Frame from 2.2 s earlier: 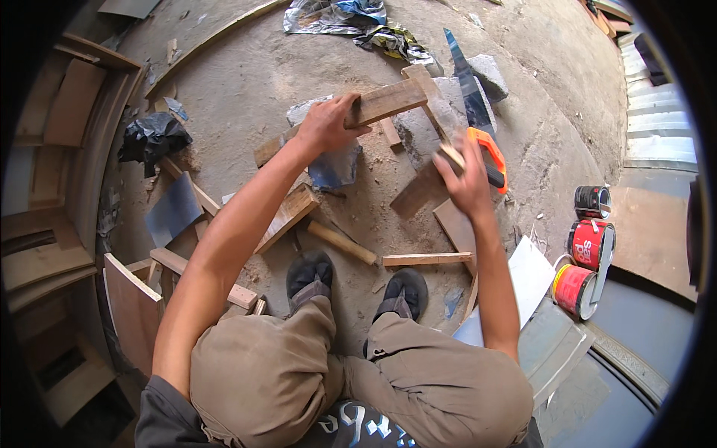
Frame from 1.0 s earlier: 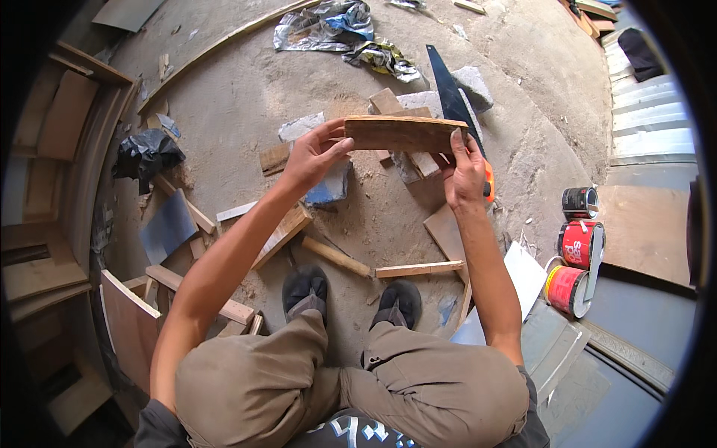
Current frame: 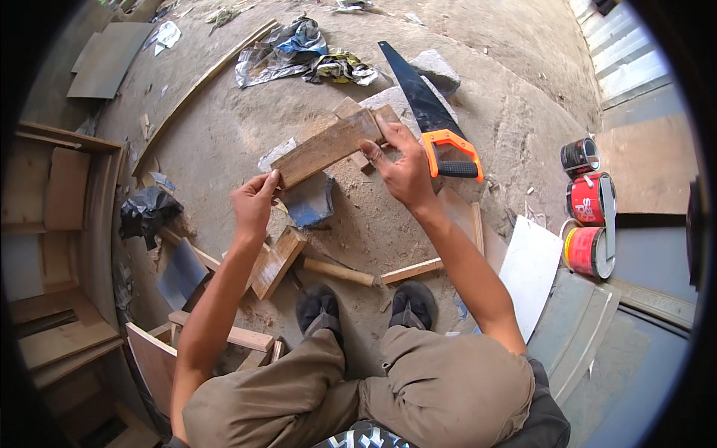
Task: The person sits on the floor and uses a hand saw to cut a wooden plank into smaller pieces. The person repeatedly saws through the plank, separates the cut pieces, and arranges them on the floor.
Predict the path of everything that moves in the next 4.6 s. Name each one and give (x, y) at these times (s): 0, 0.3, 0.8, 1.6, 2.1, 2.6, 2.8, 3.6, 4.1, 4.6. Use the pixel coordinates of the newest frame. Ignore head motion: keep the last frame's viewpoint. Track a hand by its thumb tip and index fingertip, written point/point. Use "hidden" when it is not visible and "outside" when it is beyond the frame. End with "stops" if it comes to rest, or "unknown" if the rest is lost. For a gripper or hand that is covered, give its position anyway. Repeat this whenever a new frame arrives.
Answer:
short wooden plank: (326, 149) (350, 157) (382, 171) (347, 133) (353, 137) (352, 135) (351, 136) (354, 134) stops
left hand: (273, 171)/(281, 179) (288, 162)/(288, 175) (359, 195)/(355, 159) (327, 157)/(321, 130) (327, 170)/(320, 131) (312, 181)/(296, 152) (313, 179)/(298, 150) (319, 171)/(302, 145) (323, 170)/(306, 143) (288, 191)/(287, 190)
right hand: (361, 149)/(376, 119) (394, 156)/(398, 137) (416, 184)/(416, 162) (408, 142)/(411, 134) (413, 129)/(405, 126) (404, 119)/(401, 124) (405, 117)/(401, 121) (409, 114)/(409, 121) (404, 116)/(412, 121) (360, 183)/(366, 172)

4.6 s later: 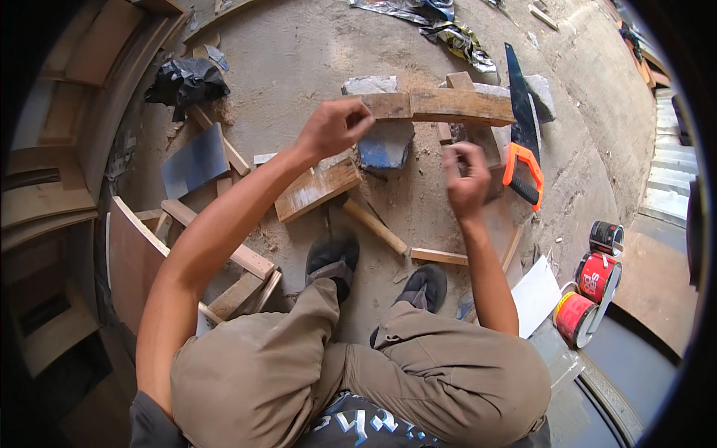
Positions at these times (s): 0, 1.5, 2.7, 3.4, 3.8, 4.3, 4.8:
thin metal nail: hidden (407, 121) (410, 106) (406, 114) (408, 105) (426, 156) (439, 204)
left hand: (370, 123)/(366, 122) (421, 98)/(410, 100) (423, 102)/(411, 100) (421, 100)/(410, 97) (422, 100)/(411, 99) (421, 102)/(409, 99) (414, 89)/(404, 94)
right hand: (444, 154)/(451, 147) (407, 124)/(411, 118) (410, 126)/(411, 128) (412, 146)/(414, 128) (409, 128)/(412, 118) (400, 149)/(403, 152) (455, 155)/(468, 121)

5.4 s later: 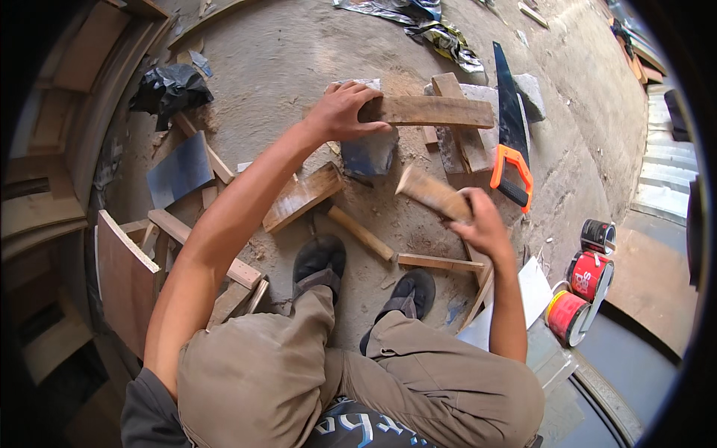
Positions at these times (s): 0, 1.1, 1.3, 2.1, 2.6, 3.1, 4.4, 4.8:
long wooden plank: (401, 111) (413, 110) (421, 110) (414, 113) (412, 113) (413, 112) (414, 114) (412, 108)
short wooden plank: (437, 195) (438, 212) stops
hand saw with orange handle: (512, 125) (516, 144) (458, 140) (468, 111) (419, 149) (418, 151) (421, 143) (425, 175)
left hand: (386, 132)/(379, 93) (403, 127)/(400, 93) (406, 109)/(402, 93) (394, 124)/(385, 99) (398, 126)/(386, 104) (404, 123)/(388, 101) stops
right hand: (450, 225)/(463, 196) (498, 216)/(485, 221) (449, 216)/(445, 221) (466, 175)/(462, 184) (414, 199)/(415, 214) (414, 203)/(415, 219) (423, 205)/(422, 221) (426, 230)/(425, 244)

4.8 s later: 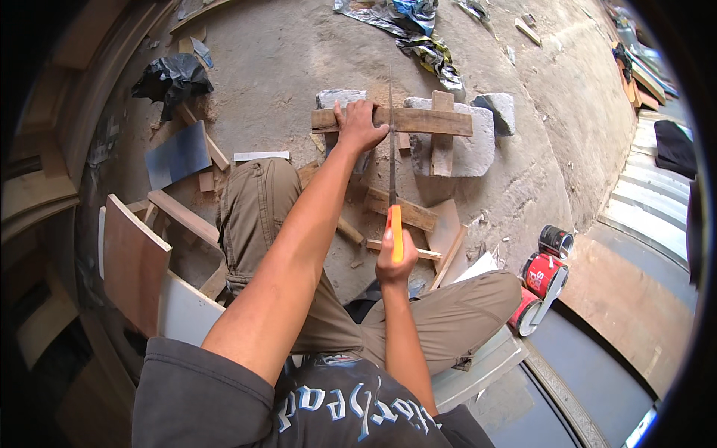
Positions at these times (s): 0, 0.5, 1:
hand saw with orange handle: (393, 183) (396, 188) (398, 202)
right hand: (389, 226)/(388, 236) (395, 235)/(395, 243) (396, 255)/(395, 264)

